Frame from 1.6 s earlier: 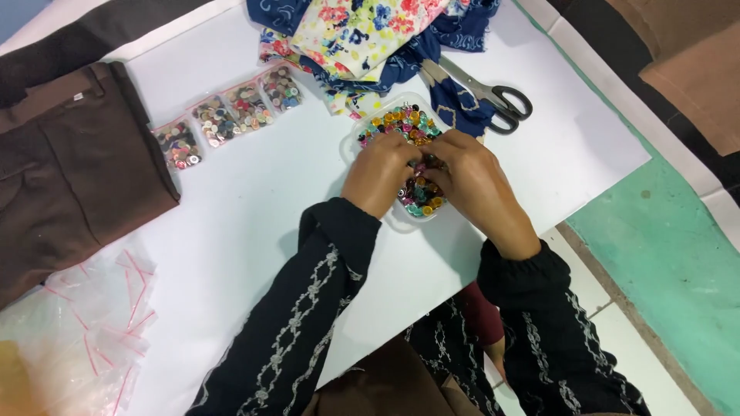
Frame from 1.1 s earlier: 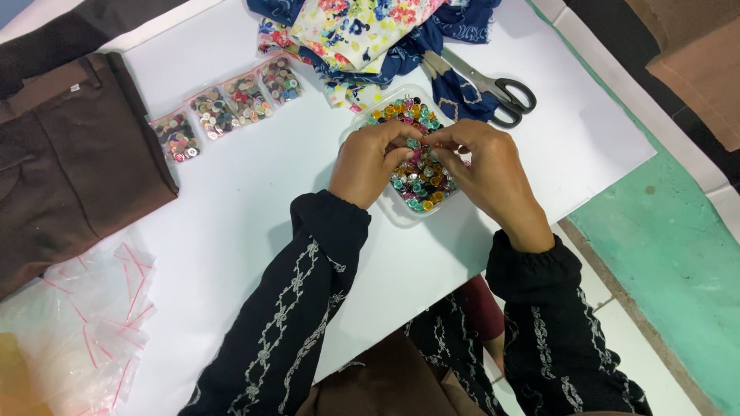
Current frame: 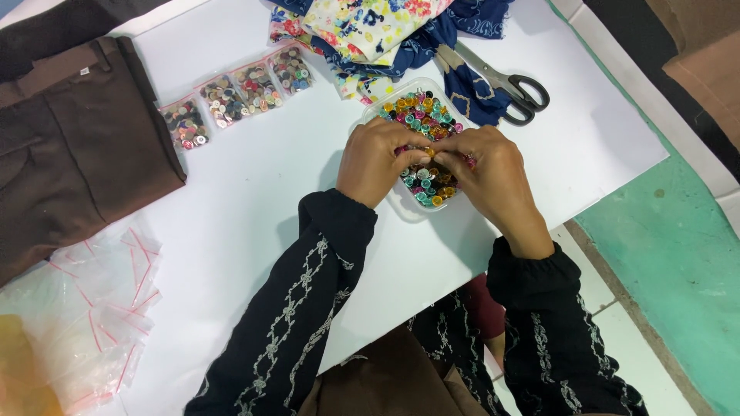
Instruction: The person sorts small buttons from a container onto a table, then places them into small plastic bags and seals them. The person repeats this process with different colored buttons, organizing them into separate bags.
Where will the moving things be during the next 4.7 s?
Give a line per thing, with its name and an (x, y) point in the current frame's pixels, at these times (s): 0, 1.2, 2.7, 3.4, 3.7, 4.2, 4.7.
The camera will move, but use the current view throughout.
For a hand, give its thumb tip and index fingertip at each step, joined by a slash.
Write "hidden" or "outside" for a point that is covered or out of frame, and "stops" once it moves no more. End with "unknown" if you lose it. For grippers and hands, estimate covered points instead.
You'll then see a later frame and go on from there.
bunch of silver-grey buttons: hidden (410, 147) (235, 229) stops
left hand: (428, 154)/(430, 142) (408, 143)/(413, 131) (219, 233)/(208, 215) (240, 248)/(219, 214) (235, 243)/(213, 211) (236, 241)/(220, 214) (233, 233)/(208, 205)
right hand: (440, 154)/(435, 147) (419, 158)/(421, 155) (242, 222)/(238, 224) (244, 234)/(231, 221) (246, 231)/(234, 219) (241, 231)/(233, 224) (262, 238)/(250, 214)

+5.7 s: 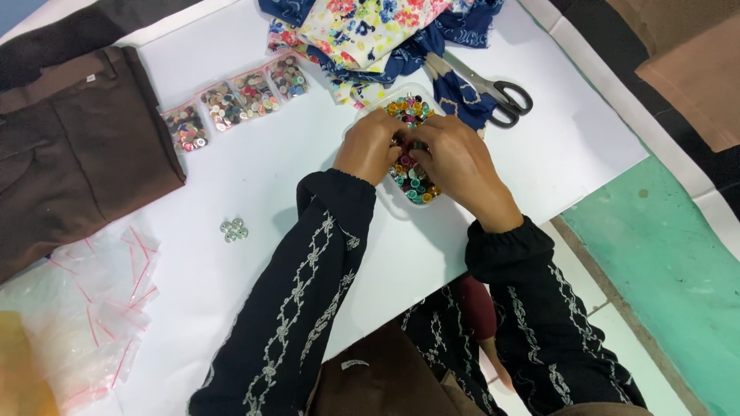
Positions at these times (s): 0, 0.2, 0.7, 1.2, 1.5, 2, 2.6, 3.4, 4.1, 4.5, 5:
bunch of silver-grey buttons: (234, 230) (234, 230) (234, 230) (234, 230) (234, 230) (234, 230) (227, 231) (224, 229) (214, 229) (208, 230) (209, 233)
left hand: (398, 148)/(401, 129) (397, 147)/(404, 128) (394, 135)/(408, 118) (402, 135)/(413, 102) (403, 134)/(417, 104) (311, 184)/(314, 166) (207, 240)/(204, 228) (194, 235)/(193, 221) stops
right hand: (416, 156)/(410, 142) (416, 162)/(409, 148) (415, 152)/(409, 137) (418, 146)/(416, 131) (416, 142)/(414, 127) (341, 172)/(340, 159) (222, 225)/(215, 226) (232, 215)/(223, 211) (234, 230)/(226, 223) (246, 209)/(240, 205) (231, 227)/(218, 227)

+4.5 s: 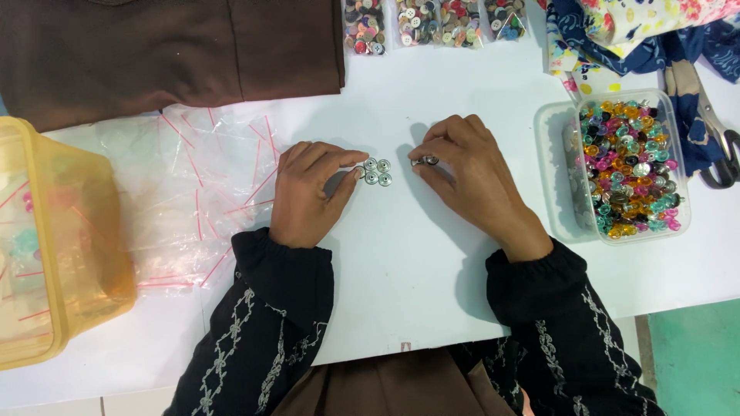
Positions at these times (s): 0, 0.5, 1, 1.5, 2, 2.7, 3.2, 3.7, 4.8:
bunch of silver-grey buttons: (375, 172) (372, 175) (368, 172) (366, 176) (361, 173) (404, 162) stops
left hand: (355, 167)/(365, 159) (355, 169)/(366, 160) (355, 169)/(366, 160) (351, 168)/(362, 150) (349, 167)/(362, 148) (375, 167)/(387, 148) (400, 180)/(401, 142) (402, 177)/(402, 150) (397, 176)/(399, 153)
right hand: (418, 164)/(416, 157) (394, 178)/(381, 171) (387, 185)/(383, 181) (384, 179)/(371, 167) (380, 192)/(370, 182) (422, 174)/(416, 144) (425, 158)/(421, 145) (415, 175)/(419, 144) (434, 173)/(426, 151)

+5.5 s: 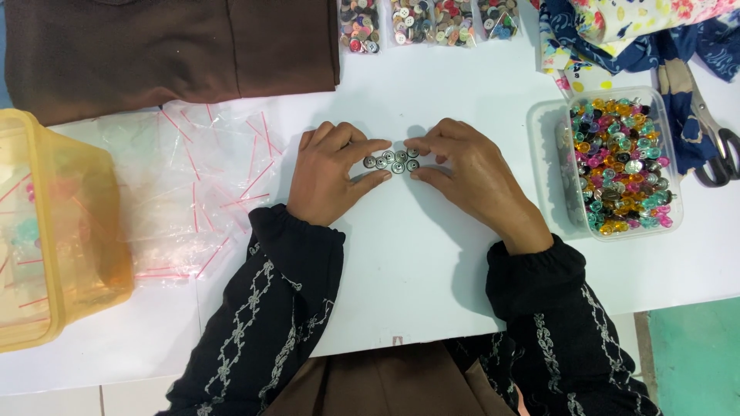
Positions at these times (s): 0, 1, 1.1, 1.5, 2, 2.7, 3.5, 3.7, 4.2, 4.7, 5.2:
small clear zip bag with red seal: hidden hidden hidden hidden (180, 183) (189, 135) (227, 195) (237, 206) (328, 187) (365, 169) (365, 170)
left hand: (384, 171)/(388, 146) (384, 175)/(384, 156) (384, 174)/(384, 156) (369, 205)/(364, 173) (186, 218)/(128, 189) (196, 220)/(154, 191) (218, 211)/(190, 179) (222, 206)/(206, 181) (337, 205)/(338, 193) (355, 165)/(359, 159) (355, 163)/(364, 162)
right hand: (417, 172)/(409, 142) (411, 177)/(403, 150) (411, 177)/(400, 152) (405, 181)/(399, 137) (209, 204)/(170, 169) (215, 148)/(215, 146) (215, 210)/(203, 178) (240, 211)/(216, 190) (341, 170)/(325, 146) (417, 179)/(377, 147) (387, 158)/(383, 160)

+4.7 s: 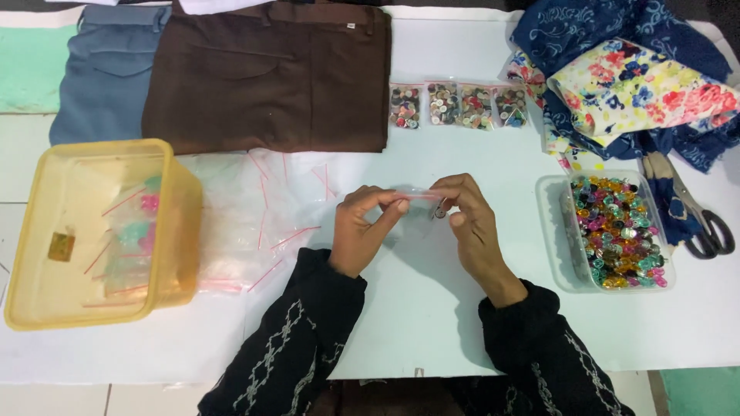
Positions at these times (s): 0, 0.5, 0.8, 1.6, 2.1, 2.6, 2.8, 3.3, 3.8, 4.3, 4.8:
bunch of silver-grey buttons: (441, 210) (441, 210) (441, 210) (441, 210) (441, 210) (441, 210) (441, 210) (441, 210) (441, 210) (441, 210) (416, 203)
small clear zip bag with red seal: (414, 206) (412, 208) (409, 204) (409, 204) (413, 199) (413, 198) (409, 199) (403, 203) (400, 202) (373, 182) (391, 192)
left hand: (404, 203)/(408, 199) (404, 202)/(411, 202) (408, 208)/(405, 203) (413, 191)/(415, 187) (409, 200)/(419, 195) (421, 215)/(410, 172) (420, 214)/(411, 172) (416, 207)/(414, 183) (408, 200)/(411, 179) (392, 186)/(377, 154) (409, 204)/(396, 165)
right hand: (458, 212)/(423, 191) (430, 200)/(426, 202) (424, 205)/(432, 184) (418, 206)/(412, 203) (411, 215)/(414, 201) (430, 207)/(423, 199) (420, 209)/(410, 200) (405, 225)/(395, 204) (401, 228)/(394, 200) (424, 204)/(418, 182) (421, 210)/(413, 207)

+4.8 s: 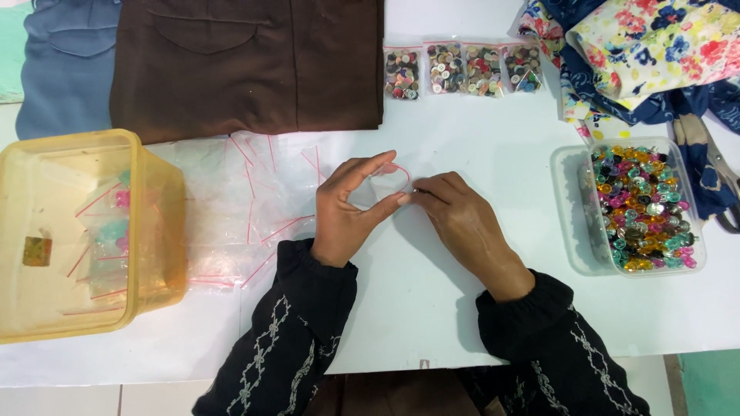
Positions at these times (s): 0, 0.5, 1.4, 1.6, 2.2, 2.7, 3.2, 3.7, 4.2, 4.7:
bunch of silver-grey buttons: (417, 191) (432, 192) (430, 196) (430, 190) (428, 198) (413, 210) (421, 198) (427, 204) (433, 209) (440, 216)
small clear zip bag with red seal: (387, 185) (395, 190) (391, 194) (392, 193) (394, 196) (394, 200) (386, 187) (389, 188) (391, 189) (399, 200)
left hand: (408, 197)/(392, 154) (413, 204)/(401, 160) (413, 203)/(402, 161) (414, 203)/(403, 162) (415, 206)/(404, 164) (416, 207)/(407, 170) (408, 197)/(393, 157) (411, 199)/(398, 158) (413, 200)/(400, 159) (421, 211)/(411, 171)
right hand: (422, 199)/(414, 197) (435, 184)/(428, 177) (444, 200)/(436, 168) (444, 214)/(427, 199) (438, 197)/(431, 192) (405, 193)/(402, 183) (429, 202)/(415, 184) (422, 211)/(415, 206) (426, 204)/(419, 203) (450, 188)/(438, 181)

